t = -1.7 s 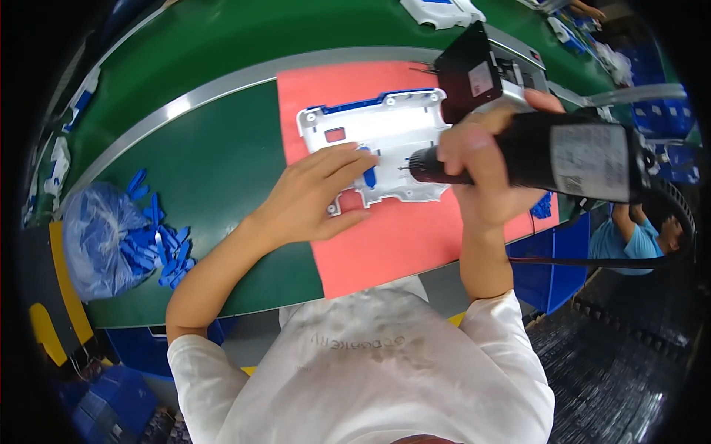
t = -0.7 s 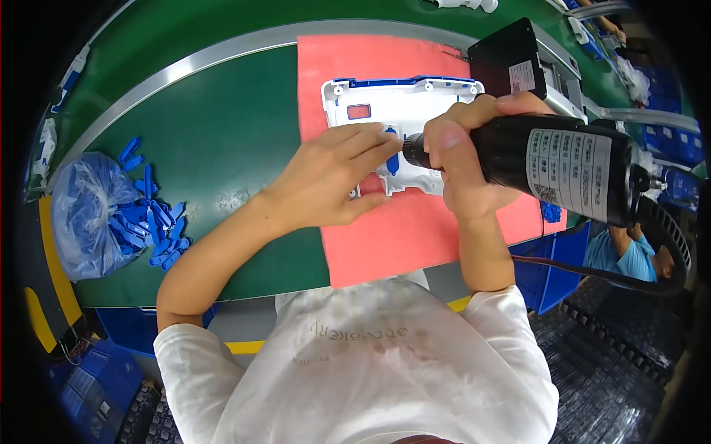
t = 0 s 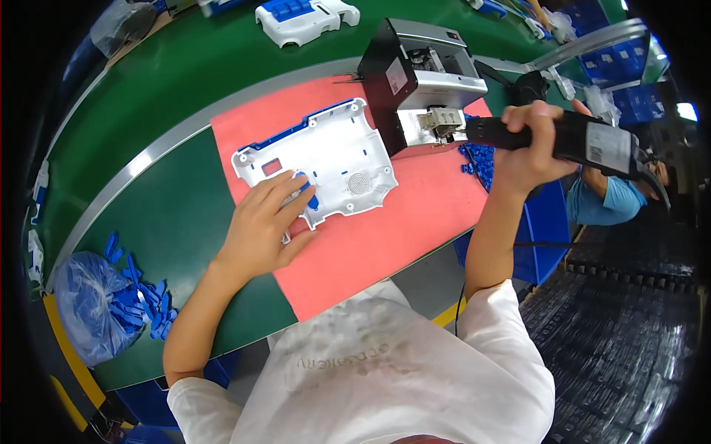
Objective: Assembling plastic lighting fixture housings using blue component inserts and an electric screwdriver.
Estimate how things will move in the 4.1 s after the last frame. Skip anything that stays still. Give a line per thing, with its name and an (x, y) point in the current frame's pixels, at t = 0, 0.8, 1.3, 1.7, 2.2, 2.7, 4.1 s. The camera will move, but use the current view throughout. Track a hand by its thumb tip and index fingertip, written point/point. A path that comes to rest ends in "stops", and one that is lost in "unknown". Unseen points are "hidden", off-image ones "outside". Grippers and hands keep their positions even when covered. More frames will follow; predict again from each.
black electric screwdriver: (555, 137) (403, 119) (392, 147) (394, 156) (561, 146) (541, 147) (403, 222)
left hand: (306, 232)/(311, 193) (313, 237)/(308, 184) (310, 231)/(308, 188) (308, 228)/(307, 183) (303, 235)/(306, 197) (307, 234)/(310, 192) (323, 233)/(314, 199)
right hand: (538, 104)/(572, 96) (305, 135)/(337, 74) (304, 159)/(320, 105) (298, 167)/(309, 122) (548, 114)/(582, 108) (513, 119)/(547, 99) (321, 226)/(341, 193)

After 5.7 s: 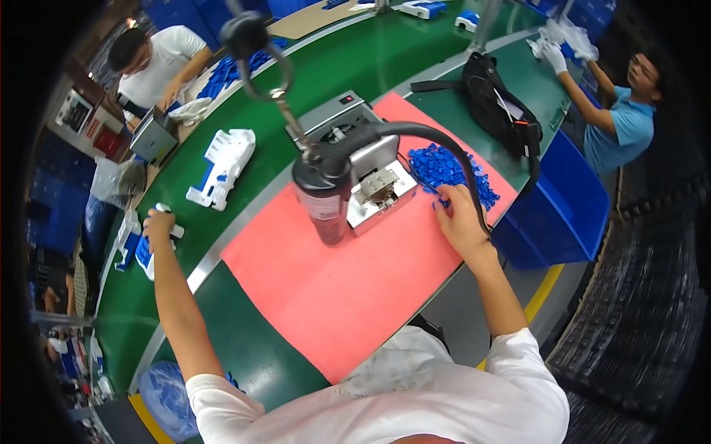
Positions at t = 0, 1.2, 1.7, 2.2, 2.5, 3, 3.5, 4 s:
black electric screwdriver: (324, 194) (324, 194) (324, 194) (324, 194) (324, 194) (324, 194) (444, 198) (416, 208)
white plastic housing with blue trim: (153, 246) (301, 296) stops
long blue plastic insert: hidden hidden (182, 347) (280, 327) (300, 318) (297, 320) (303, 304) (303, 304)
small blue plastic button: (441, 201) (298, 313) (297, 310) hidden hidden hidden hidden hidden
left hand: (171, 209)/(153, 207) (208, 351)/(189, 339) (183, 347)/(179, 341) (277, 321)/(271, 323) (307, 342)/(285, 324) (321, 351)/(305, 325) (315, 333)/(312, 313) (319, 324)/(319, 306)
right hand: (442, 207)/(444, 194) (304, 314)/(296, 311) (304, 311)/(302, 306) (286, 323)/(268, 315) (304, 312)/(290, 306) (312, 298)/(295, 293) (404, 182)/(446, 126) (382, 198)/(402, 166)

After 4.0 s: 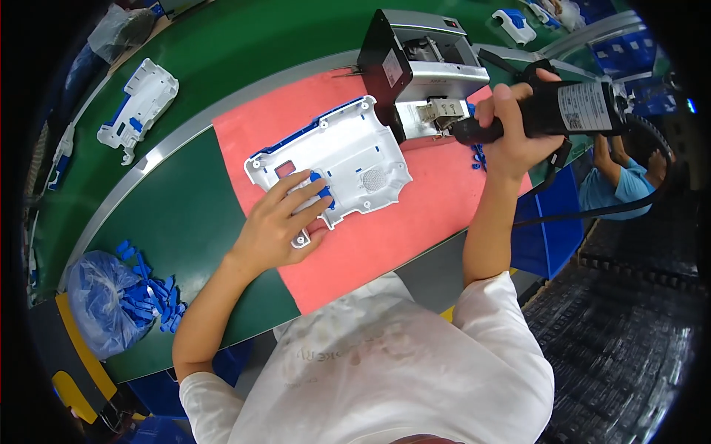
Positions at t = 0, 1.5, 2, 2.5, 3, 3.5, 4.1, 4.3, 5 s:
black electric screwdriver: (542, 113) (363, 123) (589, 148) (545, 107) (403, 138) (389, 149) (400, 152) (552, 150) (551, 134)
left hand: (314, 229)/(326, 203) (330, 232)/(334, 204) (326, 230)/(338, 198) (315, 232)/(325, 202) (324, 229)/(331, 198) (328, 231)/(331, 200) (328, 232)/(332, 200) (329, 231)/(336, 196) (320, 228)/(330, 198)
right hand: (497, 86)/(531, 69) (313, 128)/(321, 84) (590, 107)/(627, 100) (502, 83)/(535, 62) (352, 145)/(387, 76) (344, 153)/(375, 88) (350, 161)/(380, 115) (548, 121)/(590, 95) (524, 112)/(565, 81)

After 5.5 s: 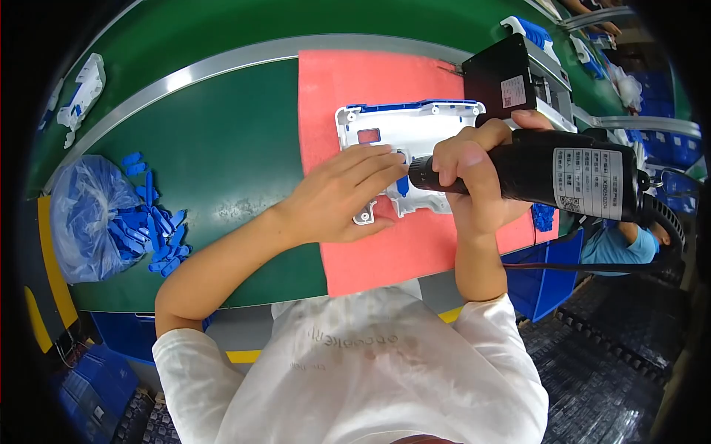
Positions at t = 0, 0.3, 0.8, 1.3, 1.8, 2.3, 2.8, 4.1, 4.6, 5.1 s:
black electric screwdriver: (531, 173) (520, 180) (506, 206) (628, 211) (613, 194) (615, 199) (621, 219) (605, 232) (536, 200) (530, 206)
left hand: (387, 221)/(401, 172) (387, 219)/(398, 173) (387, 221)/(399, 168) (373, 217)/(393, 179) (374, 217)/(395, 178) (377, 214)/(394, 179) (376, 212)/(395, 178) (382, 222)/(406, 172) (389, 228)/(414, 192) (391, 227)/(409, 193)
right hand: (457, 147)/(507, 106) (438, 154)/(484, 117) (421, 174)/(467, 145) (624, 180)/(645, 182) (597, 158)/(619, 156) (600, 166)/(627, 163) (611, 190)/(636, 182) (592, 214)/(630, 179) (465, 177)/(518, 131) (452, 183)/(501, 145)

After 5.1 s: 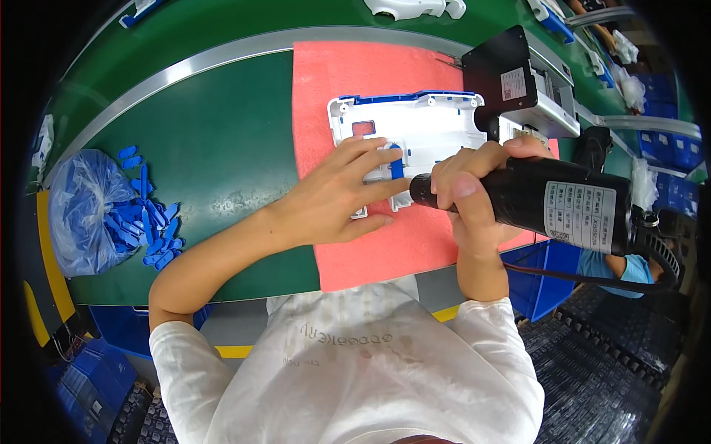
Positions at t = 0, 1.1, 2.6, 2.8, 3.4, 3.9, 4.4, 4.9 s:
black electric screwdriver: (527, 200) (500, 251) (530, 72) stops
white plastic housing with blue trim: (403, 149) (403, 149) (180, 12) (173, 2) (148, 12) stops
white plastic housing with blue trim: (413, 8) (413, 8) (413, 8) (413, 8) outside outside (364, 131) (400, 171)
long blue plastic insert: (397, 164) (397, 164) (161, 35) hidden hidden hidden hidden hidden
left hand: (383, 220)/(402, 186) (385, 218)/(388, 183) (159, 53)/(151, 41) (165, 22)/outside outside outside (226, 115)/(223, 84) (324, 211)/(307, 140)
right hand: (444, 175)/(495, 134) (424, 214)/(475, 201) outside outside (596, 402)/(609, 391) (542, 206)/(567, 195) (530, 168)/(536, 171) (541, 173)/(542, 171)

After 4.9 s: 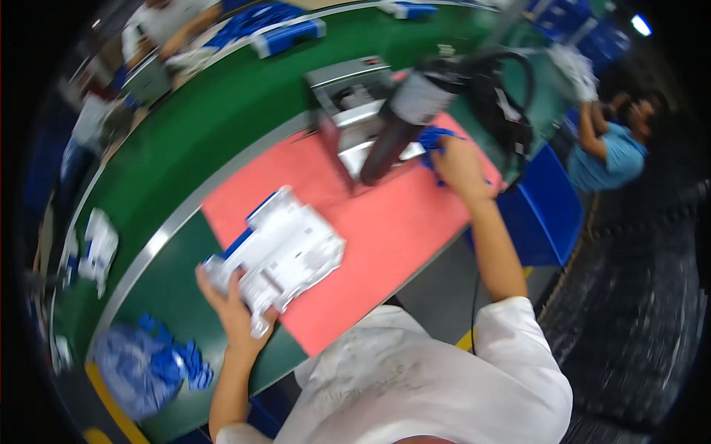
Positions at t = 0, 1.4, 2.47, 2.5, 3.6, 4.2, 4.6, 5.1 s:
black electric screwdriver: (409, 117) (409, 117) (409, 117) (409, 117) (409, 117) (409, 117) (409, 117) (504, 140)
long blue plastic insert: hidden hidden (163, 360) (163, 360) (255, 258) (288, 279) stops
left hand: (272, 304)/(232, 267) (190, 360)/(182, 354) (175, 360)/(161, 351) (171, 360)/(157, 353) (259, 289)/(244, 286) (295, 327)/(283, 293) (296, 330)/(288, 296) (292, 318)/(288, 291)
right hand: (437, 152)/(439, 148) (293, 273)/(293, 267) (281, 263)/(274, 255) (281, 264)/(273, 255) (250, 255)/(237, 247) (289, 275)/(281, 266) (289, 253)/(278, 243) (508, 107)/(532, 72)

